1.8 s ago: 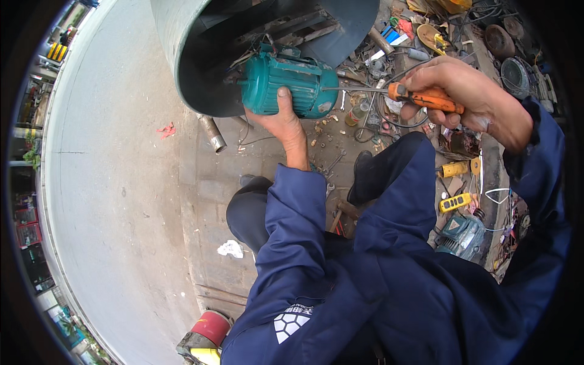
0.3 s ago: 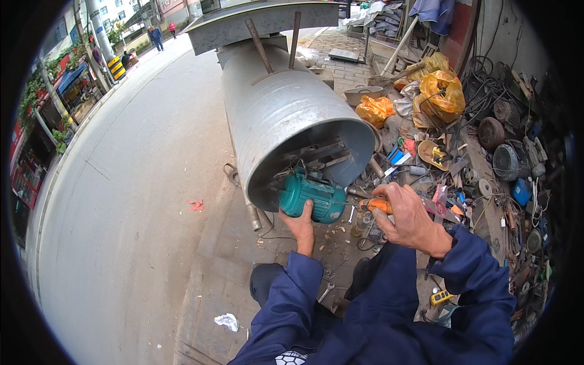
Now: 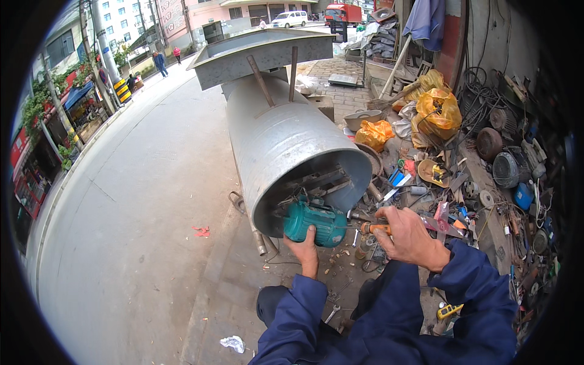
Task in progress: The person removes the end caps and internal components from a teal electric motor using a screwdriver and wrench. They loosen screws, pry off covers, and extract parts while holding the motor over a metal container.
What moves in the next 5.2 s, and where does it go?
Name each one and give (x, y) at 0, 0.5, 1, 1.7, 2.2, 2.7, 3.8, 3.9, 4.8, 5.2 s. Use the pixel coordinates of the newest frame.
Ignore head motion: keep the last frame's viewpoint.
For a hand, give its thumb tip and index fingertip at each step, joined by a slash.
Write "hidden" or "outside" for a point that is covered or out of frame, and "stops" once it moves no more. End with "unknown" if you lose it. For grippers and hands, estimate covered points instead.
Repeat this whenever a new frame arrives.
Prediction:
orange and black screwdriver: (372, 228) (373, 221) (372, 221) (369, 222) (371, 219) (369, 214) (368, 219) (367, 225) hidden hidden
right hand: (375, 231)/(382, 216) (376, 228)/(382, 211) (380, 222)/(381, 208) (380, 224)/(378, 211) (383, 221)/(378, 208) (377, 215)/(379, 201) (376, 188)/(373, 182) (371, 193)/(369, 189) (329, 236)/(342, 206) (327, 227)/(333, 207)

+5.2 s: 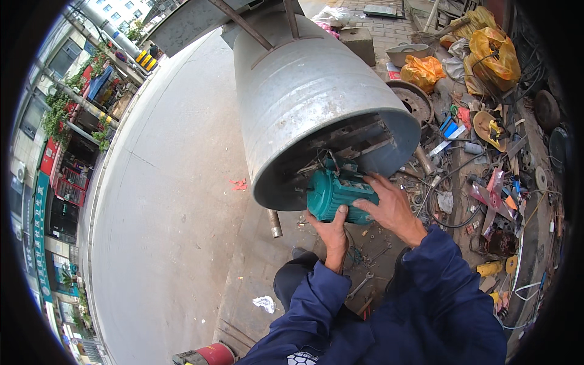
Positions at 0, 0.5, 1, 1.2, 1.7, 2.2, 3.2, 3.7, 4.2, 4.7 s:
teal electric motor: (341, 196) (346, 197) (349, 199) (349, 199) (352, 199) (345, 208) (339, 190) (346, 193) (347, 194) (350, 196)
left hand: (343, 205)/(313, 200) (318, 222)/(310, 202) (313, 204)/(315, 195) (314, 208)/(329, 182) (331, 212)/(328, 181) (319, 205)/(325, 191) (355, 195)/(308, 186) (329, 202)/(313, 192) (310, 177)/(317, 179) (322, 181)/(318, 182)
right hand: (358, 203)/(368, 176) (374, 186)/(375, 179) (377, 179)/(379, 191) (377, 177)/(381, 190) (376, 174)/(376, 185) (367, 176)/(374, 174) (347, 213)/(361, 171) (353, 208)/(367, 175) (370, 190)/(366, 168) (374, 173)/(364, 159)

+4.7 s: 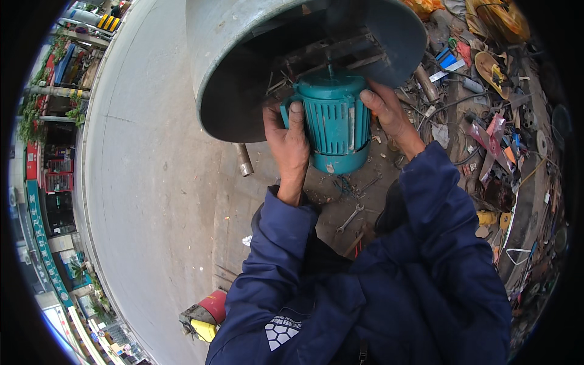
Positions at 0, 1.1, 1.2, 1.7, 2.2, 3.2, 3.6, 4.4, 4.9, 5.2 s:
teal electric motor: (333, 120) (340, 94) (342, 93) (337, 98) (329, 108) stops
orange and black screwdriver: hidden hidden hidden hidden hidden hidden hidden hidden (374, 91) (403, 162)
left hand: (296, 103)/(291, 104) (338, 113)/(321, 116) (342, 114)/(325, 117) (337, 117)/(323, 120) (319, 119)/(298, 109) (335, 136)/(281, 103) (332, 133)/(278, 98) (335, 137)/(303, 105) (346, 132)/(310, 98) (346, 129)/(311, 97)
right hand: (364, 92)/(350, 76) (374, 56)/(367, 64) (377, 57)/(367, 59) (370, 62)/(362, 60) (356, 73)/(353, 73) (359, 72)/(349, 69) (361, 73)/(350, 69) (360, 71)/(350, 68) (356, 76)/(363, 69) (411, 136)/(415, 121)

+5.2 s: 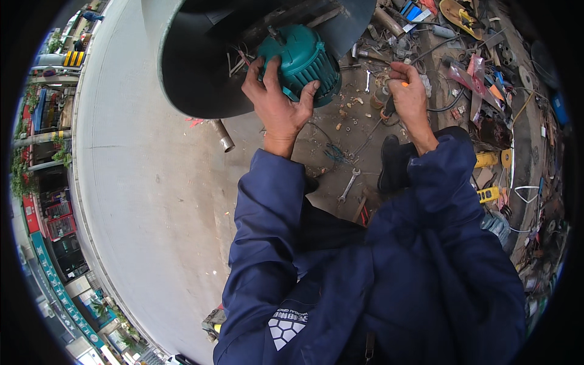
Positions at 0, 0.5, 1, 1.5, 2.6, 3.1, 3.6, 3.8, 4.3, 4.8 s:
orange and black screwdriver: (388, 109) (384, 153) (378, 189) (375, 178) (354, 178) (354, 175) (355, 175) (353, 176) stops
left hand: (319, 83)/(276, 58) (322, 82)/(276, 56) (319, 80)/(281, 55) (320, 80)/(281, 55) (317, 79)/(282, 54) (318, 78)/(281, 55) (311, 73)/(269, 60) (306, 71)/(260, 70) (302, 69)/(272, 77) (299, 67)/(272, 75)
right hand: (389, 82)/(390, 67) (379, 157)/(385, 155) (382, 190)/(388, 187) (381, 175)/(366, 181) (356, 175)/(345, 176) (360, 170)/(338, 171) (364, 165)/(344, 170) (361, 166)/(342, 177) (355, 160)/(345, 183) (348, 155)/(344, 177)

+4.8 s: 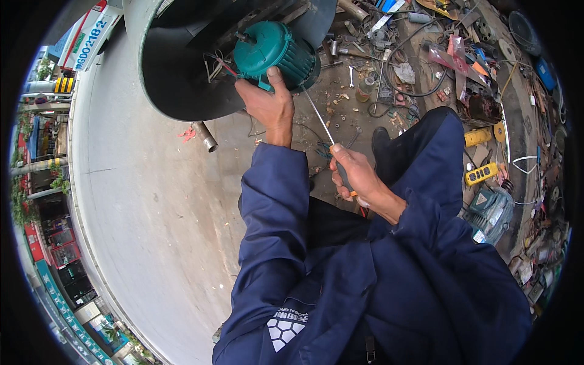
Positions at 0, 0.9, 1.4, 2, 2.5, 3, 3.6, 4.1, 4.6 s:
orange and black screwdriver: (339, 164) (349, 153) (355, 154) (367, 143) (365, 140) (360, 148) (351, 154) (351, 157) (340, 163)
left hand: (275, 63)/(252, 76) (277, 63)/(253, 76) (281, 66)/(257, 78) (286, 62)/(266, 78) (288, 60)/(266, 72) (287, 60)/(265, 71) (285, 65)/(264, 80) (280, 66)/(257, 80) (275, 66)/(254, 78)
right hand: (335, 144)/(334, 167) (355, 144)/(337, 149) (362, 148)/(343, 154) (377, 148)/(367, 145) (378, 140)/(361, 152) (365, 147)/(364, 158) (358, 161)/(353, 169) (363, 158)/(353, 163) (343, 171)/(336, 159)

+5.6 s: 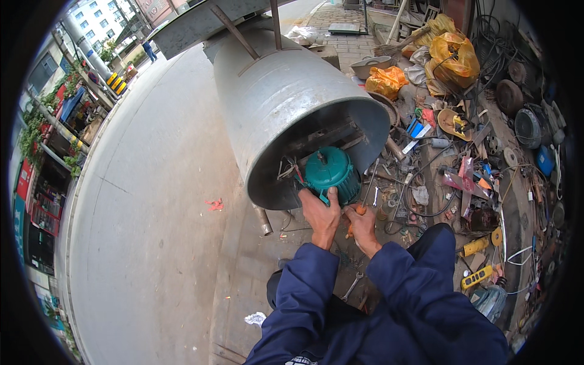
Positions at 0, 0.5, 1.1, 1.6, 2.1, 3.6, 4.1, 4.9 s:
orange and black screwdriver: (359, 214) (358, 214) (357, 218) (358, 216) (357, 219) (356, 222) (375, 263) hidden
right hand: (346, 208)/(346, 209) (348, 207)/(347, 210) (350, 206)/(349, 209) (351, 206)/(350, 210) (351, 206)/(351, 210) (347, 215)/(349, 215) (368, 266)/(370, 268) (364, 188)/(353, 190)

